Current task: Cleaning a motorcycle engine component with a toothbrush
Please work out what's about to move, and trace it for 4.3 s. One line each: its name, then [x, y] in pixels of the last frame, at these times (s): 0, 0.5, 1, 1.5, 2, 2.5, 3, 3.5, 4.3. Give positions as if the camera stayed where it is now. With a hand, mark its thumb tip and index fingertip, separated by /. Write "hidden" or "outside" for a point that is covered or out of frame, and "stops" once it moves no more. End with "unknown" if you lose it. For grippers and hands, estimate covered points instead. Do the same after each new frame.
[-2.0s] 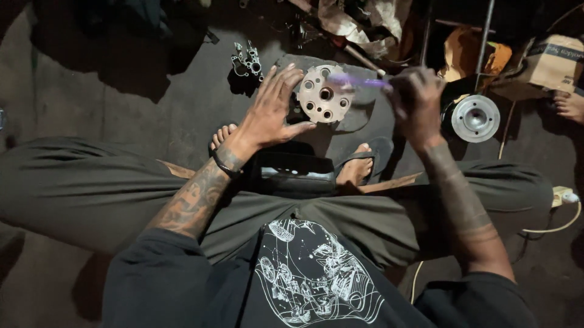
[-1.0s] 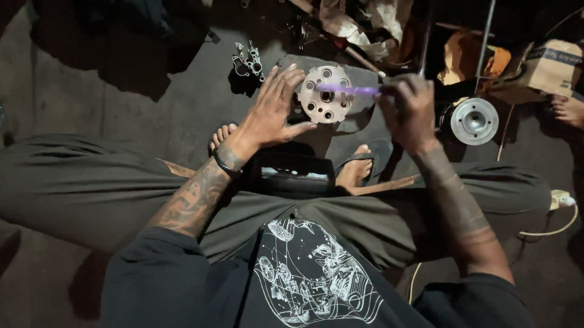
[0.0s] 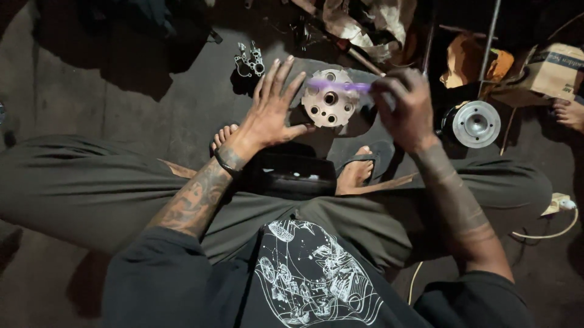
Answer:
purple toothbrush: [348, 87] [354, 82] [338, 105] [365, 82] [341, 113] [370, 95] [358, 113] [388, 96] [373, 102]
right hand: [373, 92]/[377, 85] [376, 90]/[381, 84] [366, 105]/[369, 96] [385, 93]/[391, 83] [368, 109]/[371, 101] [384, 101]/[398, 87] [375, 112]/[389, 93] [398, 102]/[417, 88] [393, 101]/[409, 88]

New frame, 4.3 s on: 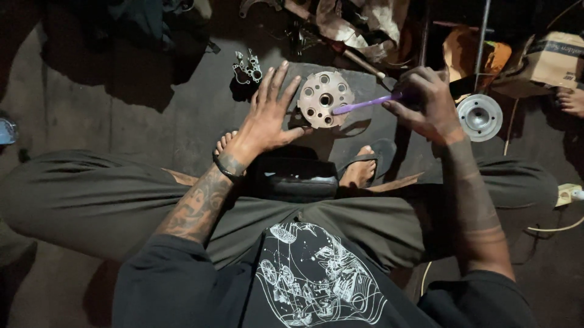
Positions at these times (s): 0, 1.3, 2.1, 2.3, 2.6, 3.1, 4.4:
purple toothbrush: [370, 103] [368, 81] [343, 95] [360, 75] [353, 82] [348, 89] [343, 80]
right hand: [389, 101]/[405, 87] [388, 92]/[396, 83] [372, 96]/[371, 90] [382, 88]/[381, 80] [377, 92]/[375, 84] [374, 95]/[371, 88] [367, 92]/[362, 81]

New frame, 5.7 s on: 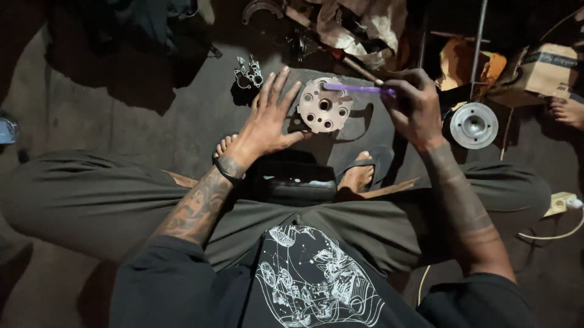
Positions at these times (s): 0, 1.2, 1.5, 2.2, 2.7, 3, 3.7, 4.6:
purple toothbrush: [361, 89] [341, 122] [350, 111] [349, 112] [331, 118] [337, 107] [336, 101] [350, 88]
right hand: [382, 100]/[380, 90] [363, 119]/[373, 107] [369, 111]/[378, 101] [365, 113]/[374, 106] [346, 116]/[357, 113] [352, 108]/[362, 106] [356, 105]/[363, 99] [363, 99]/[370, 96]

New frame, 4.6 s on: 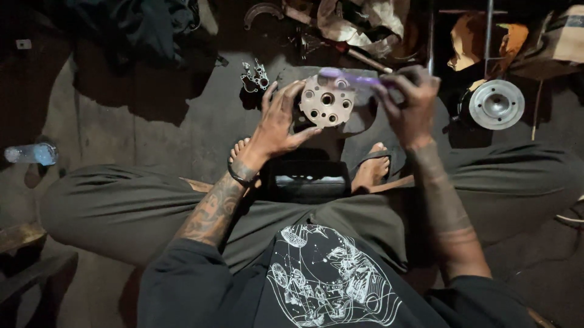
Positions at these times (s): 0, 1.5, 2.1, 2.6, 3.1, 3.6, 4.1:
purple toothbrush: [358, 79] [372, 91] [359, 108] [377, 97] [361, 109] [381, 100] [369, 106]
right hand: [373, 90]/[379, 85] [376, 94]/[394, 93] [368, 107]/[385, 102] [384, 99]/[399, 92] [372, 107]/[387, 102] [388, 102]/[404, 96] [378, 107]/[393, 102]

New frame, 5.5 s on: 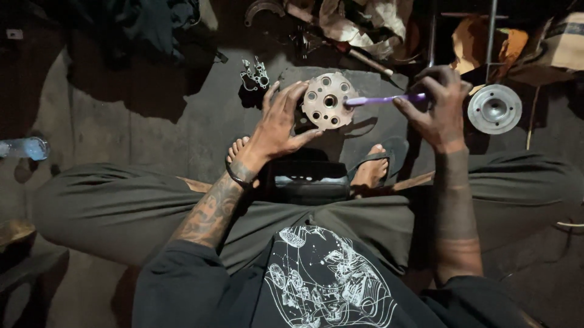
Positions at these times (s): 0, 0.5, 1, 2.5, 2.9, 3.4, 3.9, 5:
purple toothbrush: [386, 99] [364, 116] [387, 97] [356, 116] [379, 100] [377, 105] [382, 101] [386, 94]
right hand: [392, 103]/[408, 96] [379, 111]/[394, 105] [392, 102]/[409, 97] [370, 111]/[385, 107] [388, 103]/[405, 98] [386, 108]/[402, 102] [388, 105]/[406, 102] [391, 98]/[406, 94]

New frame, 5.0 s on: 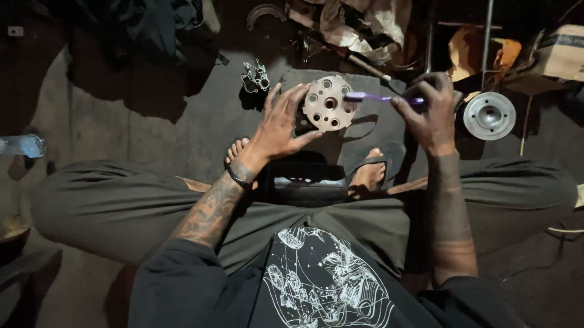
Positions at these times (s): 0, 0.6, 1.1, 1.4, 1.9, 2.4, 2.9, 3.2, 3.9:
purple toothbrush: [384, 98] [370, 102] [376, 98] [386, 94] [352, 116] [362, 102] [378, 90] [380, 87] [362, 100]
right hand: [388, 103]/[404, 99] [378, 107]/[395, 103] [383, 103]/[397, 100] [390, 101]/[406, 100] [366, 111]/[381, 110] [369, 105]/[385, 104] [382, 95]/[397, 95] [382, 95]/[399, 95] [369, 104]/[386, 103]

